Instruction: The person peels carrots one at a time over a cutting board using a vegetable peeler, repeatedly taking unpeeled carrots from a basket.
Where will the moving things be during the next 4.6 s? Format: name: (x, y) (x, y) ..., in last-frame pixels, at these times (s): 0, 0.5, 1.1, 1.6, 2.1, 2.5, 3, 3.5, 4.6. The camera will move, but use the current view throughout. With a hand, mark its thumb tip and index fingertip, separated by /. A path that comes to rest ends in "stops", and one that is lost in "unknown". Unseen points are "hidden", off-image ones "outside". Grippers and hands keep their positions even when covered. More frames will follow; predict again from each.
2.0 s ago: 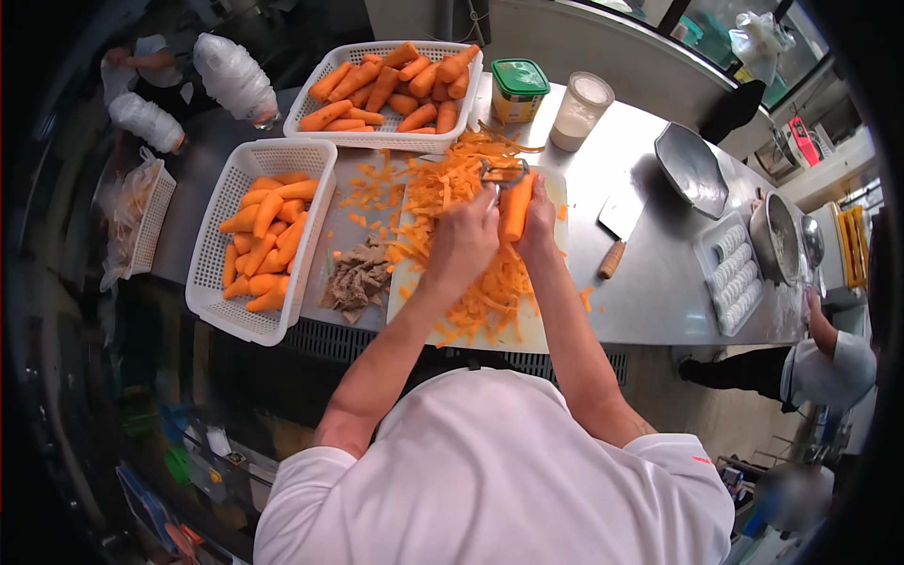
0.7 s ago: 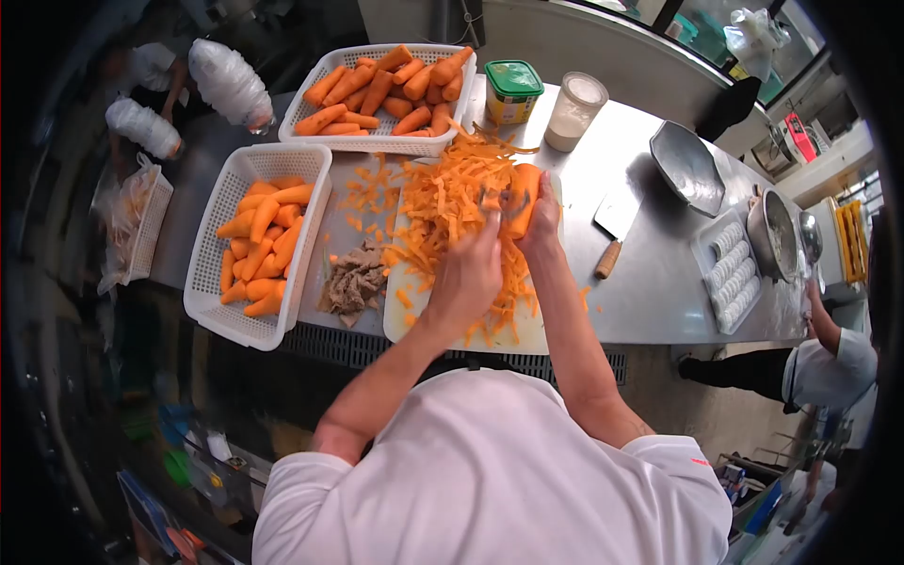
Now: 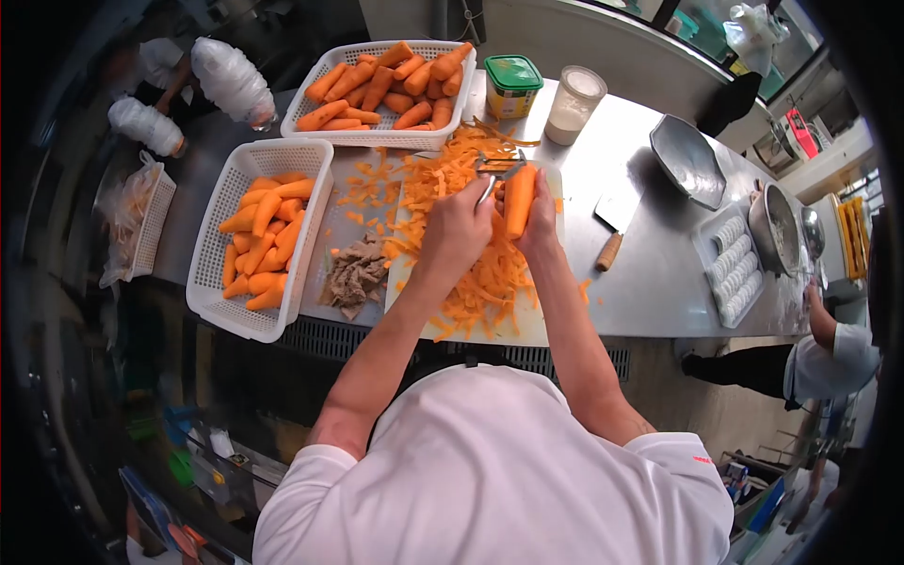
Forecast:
metal vegetable peeler: (497, 168) (462, 240) (468, 224) (460, 193) (489, 229) (464, 199) (440, 197) (466, 223) (450, 201)
short thick carrot: (520, 199) (550, 205) (492, 258) (520, 273) (498, 254) (502, 257) (502, 267) (486, 256) (491, 252)
left hand: (492, 199)/(489, 176) (443, 270)/(448, 247) (445, 156)/(456, 164) (427, 149)/(435, 158) (464, 153)/(468, 167) (423, 143)/(426, 155) (408, 147)/(416, 161) (451, 148)/(452, 162) (432, 149)/(432, 160)
right hand: (546, 171)/(514, 170) (577, 184)/(543, 179) (484, 287)/(480, 253) (515, 301)/(506, 261) (492, 275)/(502, 236) (501, 280)/(510, 241) (491, 275)/(497, 239) (478, 273)/(486, 232) (491, 275)/(498, 231)

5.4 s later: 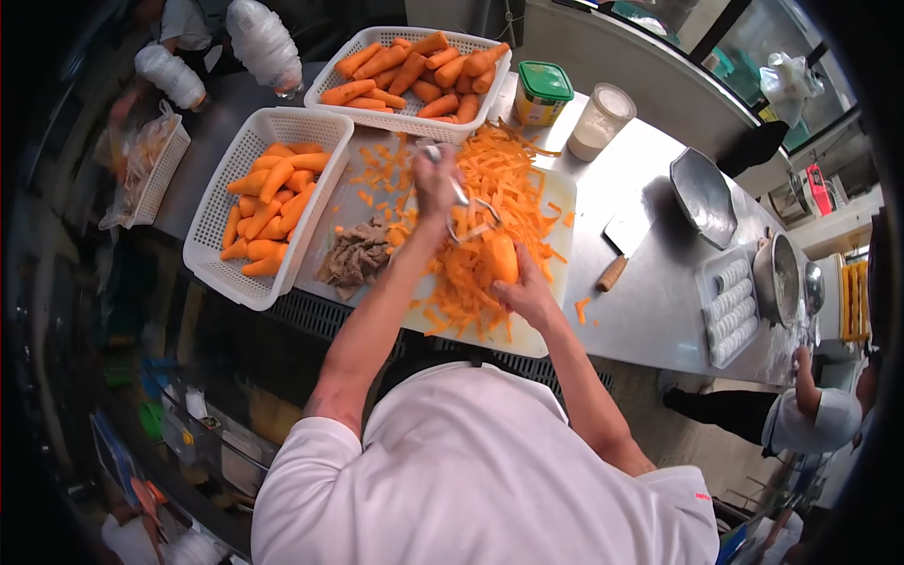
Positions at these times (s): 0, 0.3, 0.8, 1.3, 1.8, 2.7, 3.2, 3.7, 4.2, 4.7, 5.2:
metal vegetable peeler: (469, 213) (487, 221) (492, 229) (493, 228) (386, 243) (363, 269) (378, 265) (362, 256) (519, 157) (525, 173) (500, 179)
short thick carrot: (500, 260) (502, 262) (503, 259) (503, 254) (496, 263) (223, 257) stops
long tapered carrot: (347, 92) (347, 92) (347, 92) (347, 92) (347, 92) (347, 92) (337, 97) (444, 73) (529, 199) stops
left hand: (441, 147)/(445, 161) (470, 155)/(469, 168) (473, 151)/(473, 164) (467, 150)/(466, 163) (336, 200)/(341, 211) (319, 267)/(321, 268) (352, 284)/(347, 280) (346, 273)/(351, 256) (510, 195)/(513, 166) (516, 205)/(519, 177) (492, 216)/(494, 190)
right hand: (492, 284)/(501, 245) (495, 284)/(507, 244) (498, 282)/(506, 240) (503, 281)/(514, 237) (486, 288)/(484, 246) (367, 109)/(366, 98) (333, 101)/(320, 88) (452, 42)/(431, 43) (565, 166)/(540, 161) (563, 173)/(533, 167) (558, 172)/(525, 164)

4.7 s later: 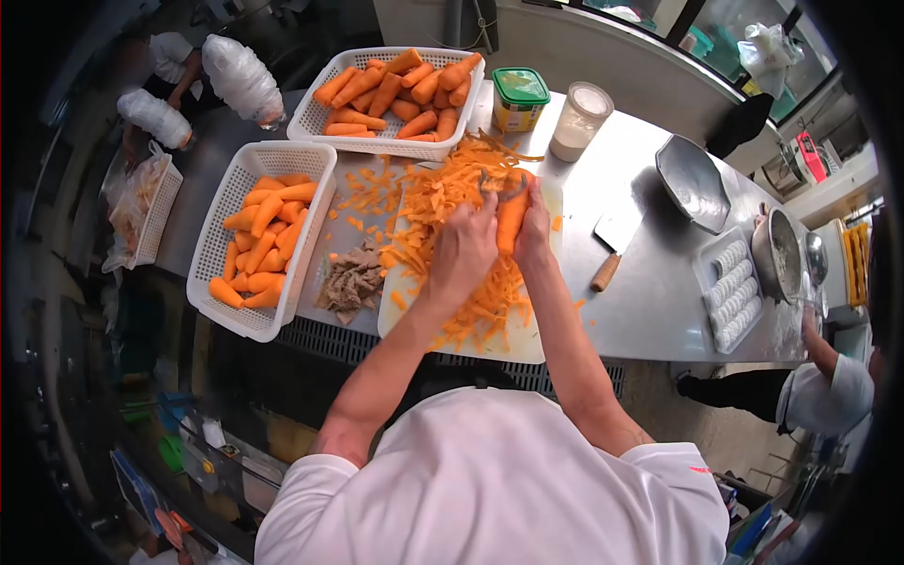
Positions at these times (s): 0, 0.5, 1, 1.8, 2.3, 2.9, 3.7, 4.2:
metal vegetable peeler: (500, 188) (475, 198) (480, 228) (487, 194) (484, 210) (483, 274) (485, 291) (476, 232)
long tapered carrot: (511, 213) (506, 209) (521, 215) (513, 226) (514, 220) (539, 210) (534, 212) (526, 216)
left hand: (495, 221)/(495, 192) (471, 235)/(470, 210) (473, 265)/(473, 245) (481, 228)/(478, 213) (477, 241)/(478, 224) (476, 313)/(477, 302) (470, 291)/(471, 275) (467, 266)/(470, 250)
right hand: (542, 181)/(513, 178) (536, 181)/(503, 176) (550, 189)/(515, 186) (542, 193)/(510, 186) (546, 188)/(510, 186) (570, 197)/(533, 189) (562, 194)/(531, 186) (556, 192)/(525, 187)

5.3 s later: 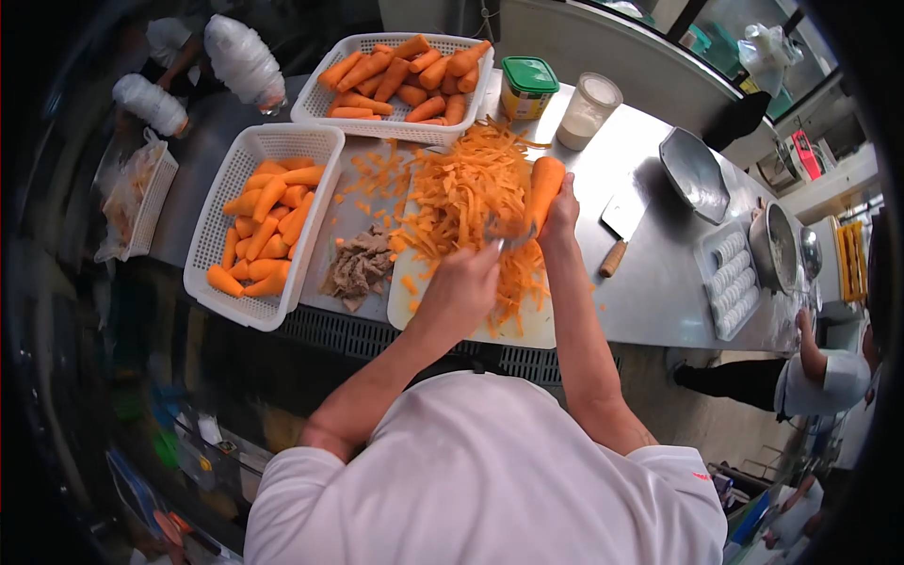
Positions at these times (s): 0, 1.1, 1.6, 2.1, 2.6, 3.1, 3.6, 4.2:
metal vegetable peeler: (507, 236) (511, 172) (510, 171) (462, 232) (468, 181) (501, 207) (504, 199) (480, 182)
long tapered carrot: (542, 195) (528, 201) (527, 199) (551, 205) (511, 267) (515, 240) (512, 242) (527, 252)
left hand: (497, 267)/(495, 248) (505, 204)/(505, 184) (506, 201)/(506, 184) (421, 255)/(424, 237) (444, 126)/(455, 136) (484, 132)/(488, 147) (490, 137)/(492, 153) (448, 131)/(455, 141)
right hand: (574, 173)/(541, 166) (562, 167)/(526, 161) (559, 168)/(524, 162) (569, 185)/(537, 187) (505, 294)/(499, 253) (512, 275)/(521, 230) (517, 273)/(529, 237) (531, 273)/(542, 240)

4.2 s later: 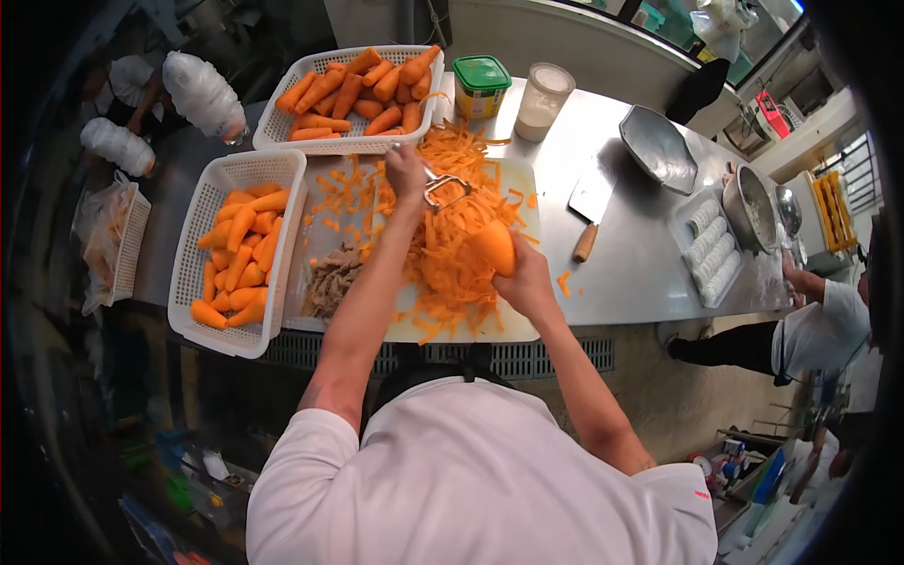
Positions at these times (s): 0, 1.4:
metal vegetable peeler: (441, 185) (469, 207)
left hand: (404, 140)/(412, 149) (438, 148)/(443, 158)

